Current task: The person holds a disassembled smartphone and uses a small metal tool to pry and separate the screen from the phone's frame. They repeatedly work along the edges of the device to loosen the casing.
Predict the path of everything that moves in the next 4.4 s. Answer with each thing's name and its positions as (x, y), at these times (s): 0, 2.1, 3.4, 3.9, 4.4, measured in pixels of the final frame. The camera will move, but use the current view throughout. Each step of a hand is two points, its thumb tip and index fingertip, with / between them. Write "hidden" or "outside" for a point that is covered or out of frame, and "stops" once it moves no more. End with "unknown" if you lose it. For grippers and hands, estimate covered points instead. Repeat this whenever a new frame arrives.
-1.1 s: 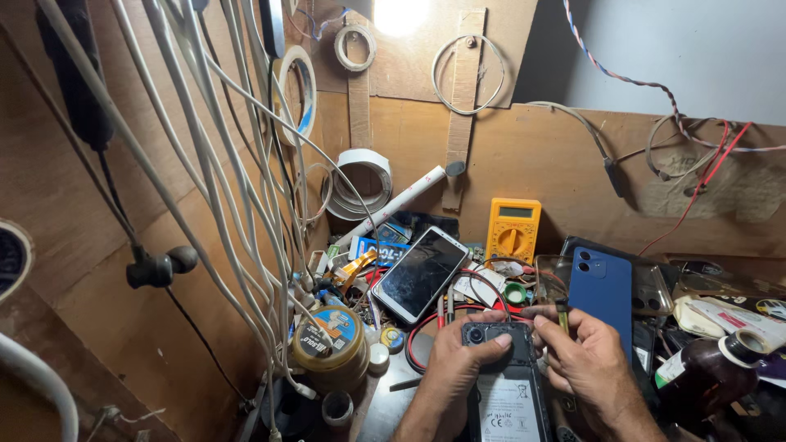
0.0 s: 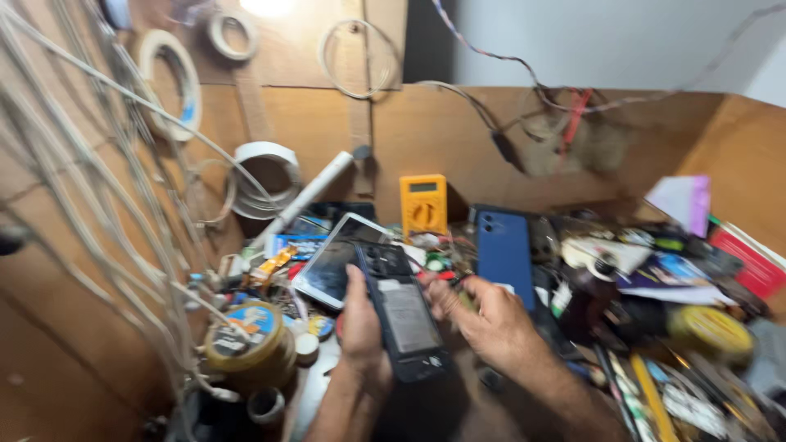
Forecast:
disassembled blue-framed smartphone: (403, 313) (439, 325) (421, 343) (414, 351) (414, 350)
thin yellow-handled tool: (467, 302) (576, 358) stops
metal pry blade with blue tape: hidden (575, 369) (461, 312) (398, 303) (386, 300)
left hand: (348, 254)/(424, 262) (395, 285)/(403, 273) (351, 267)/(391, 285) (352, 268)/(379, 297) (356, 272)/(390, 281)
right hand: (443, 294)/(448, 308) (578, 359)/(587, 350) (464, 303)/(458, 315) (384, 296)/(385, 291) (380, 298)/(383, 289)

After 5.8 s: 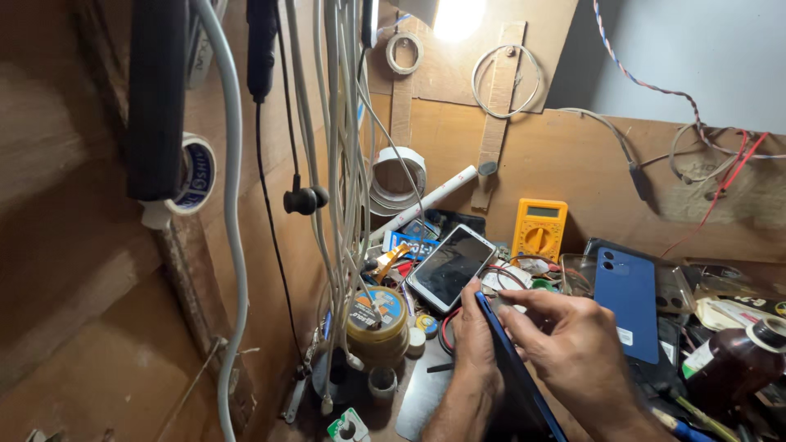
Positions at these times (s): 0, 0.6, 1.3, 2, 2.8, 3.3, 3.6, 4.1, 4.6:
metal pry blade with blue tape: (501, 307) (500, 315) (497, 310) (495, 303) (503, 324) (506, 330) (521, 362) (548, 409) (557, 413)
right hand: (507, 311)/(509, 295) (506, 325)/(509, 308) (499, 319)/(500, 303) (494, 310)/(493, 297) (508, 330)/(505, 324) (517, 343)/(517, 324) (536, 375)/(534, 369) (557, 426)/(555, 403) (564, 413)/(561, 386)

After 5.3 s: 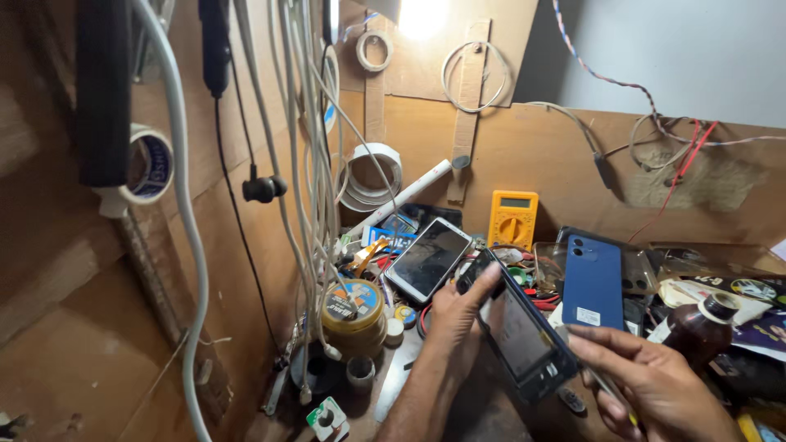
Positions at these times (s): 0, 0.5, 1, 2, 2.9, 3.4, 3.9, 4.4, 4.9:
disassembled blue-framed smartphone: (517, 329) (488, 306) (487, 309) (487, 309) (524, 284) (557, 302) (514, 339) (514, 334) (505, 296)
metal pry blade with blue tape: (599, 376) (559, 354) (554, 366) (558, 371) (608, 321) (615, 268) (539, 300) (527, 265) (555, 253)
left hand: (490, 269)/(498, 267) (497, 273)/(482, 267) (499, 277)/(492, 273) (494, 274)/(474, 265) (534, 293)/(512, 281) (509, 313)/(510, 251) (516, 288)/(470, 271) (522, 277)/(468, 254) (543, 288)/(479, 237)
right hand: (580, 351)/(569, 341) (544, 320)/(527, 313) (541, 340)/(524, 339) (543, 339)/(527, 332) (578, 285)/(571, 311) (570, 278)/(566, 263) (527, 314)/(531, 284) (541, 274)/(529, 273) (566, 263)/(560, 253)

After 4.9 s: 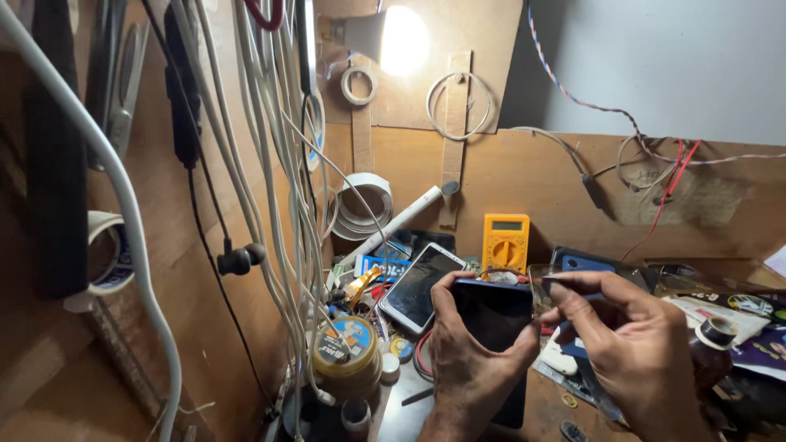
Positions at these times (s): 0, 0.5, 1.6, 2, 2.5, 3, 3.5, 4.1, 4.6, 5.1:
disassembled blue-framed smartphone: (497, 334) (505, 338) (510, 334) (517, 339) (515, 339) (515, 337) (516, 336) (520, 337) (513, 337) (513, 337)
left hand: (535, 325)/(468, 272) (543, 328)/(475, 277) (545, 333)/(480, 280) (552, 335)/(485, 281) (553, 333)/(480, 282) (553, 333)/(481, 283) (548, 331)/(482, 282) (553, 335)/(487, 282) (549, 335)/(480, 281) (547, 333)/(476, 281)
right hand: (558, 296)/(552, 285) (560, 306)/(553, 294) (562, 322)/(561, 298) (565, 318)/(560, 295) (573, 327)/(555, 296) (569, 328)/(547, 293) (572, 322)/(546, 292) (567, 317)/(550, 298) (575, 326)/(554, 293) (563, 313)/(545, 291)

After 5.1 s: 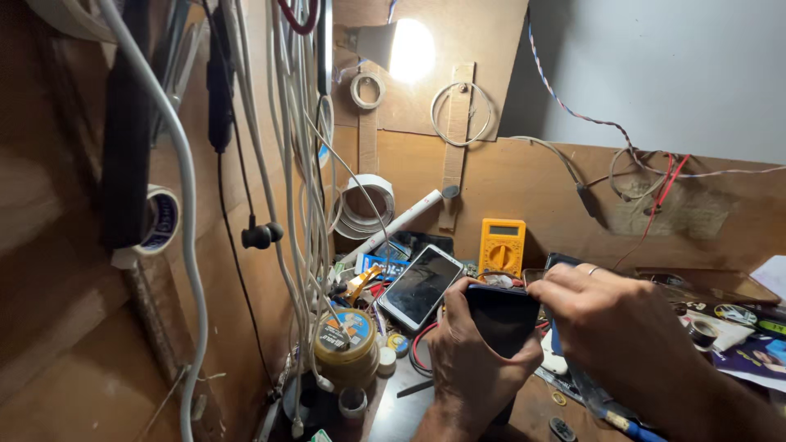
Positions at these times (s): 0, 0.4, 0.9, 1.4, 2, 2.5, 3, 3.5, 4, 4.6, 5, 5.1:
disassembled blue-framed smartphone: (504, 331) (505, 331) (507, 329) (511, 328) (512, 332) (513, 330) (508, 331) (507, 328) (502, 328) (503, 349) (524, 338) (530, 336)
metal pry blade with blue tape: (527, 290) (534, 289) (552, 280) (517, 287) (509, 289) (510, 288) (501, 286) (489, 280) (487, 279) (568, 253) (550, 219) (567, 209)
left hand: (536, 329)/(471, 278) (538, 331)/(472, 279) (548, 327)/(479, 283) (550, 331)/(489, 277) (553, 340)/(492, 288) (547, 335)/(494, 288) (551, 335)/(492, 287) (552, 343)/(488, 284) (553, 347)/(487, 283) (551, 351)/(501, 289) (555, 351)/(506, 292) (558, 353)/(506, 294)
right hand: (551, 309)/(535, 288) (544, 298)/(534, 283) (568, 297)/(559, 283) (543, 308)/(527, 286) (541, 310)/(524, 287) (537, 310)/(522, 288) (529, 320)/(513, 286) (516, 315)/(504, 283) (506, 306)/(501, 291) (485, 296)/(489, 296) (496, 289)/(495, 278) (506, 287)/(503, 275)

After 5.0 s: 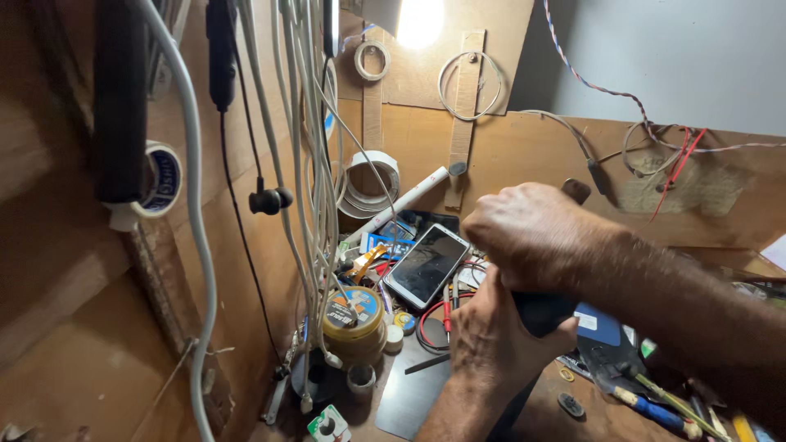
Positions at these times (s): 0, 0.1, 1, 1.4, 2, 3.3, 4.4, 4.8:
disassembled blue-framed smartphone: (543, 316) (549, 313) (530, 305) (528, 314) (527, 314) (507, 327) (506, 309) (506, 306)
metal pry blade with blue tape: (574, 192) (591, 180) (582, 262) (579, 293) (555, 290) (572, 271) (523, 281) (514, 288)
left hand: (576, 328)/(524, 268) (578, 330)/(524, 271) (568, 307)/(506, 263) (571, 315)/(508, 265) (570, 325)/(503, 266) (488, 247)/(542, 255) (471, 243)/(493, 281) (469, 244)/(492, 280)
right hand: (514, 265)/(514, 254) (525, 263)/(521, 251) (611, 211)/(603, 206) (592, 309)/(586, 289) (582, 320)/(562, 285) (541, 297)/(521, 284) (530, 282)/(523, 279) (519, 288)/(525, 285)

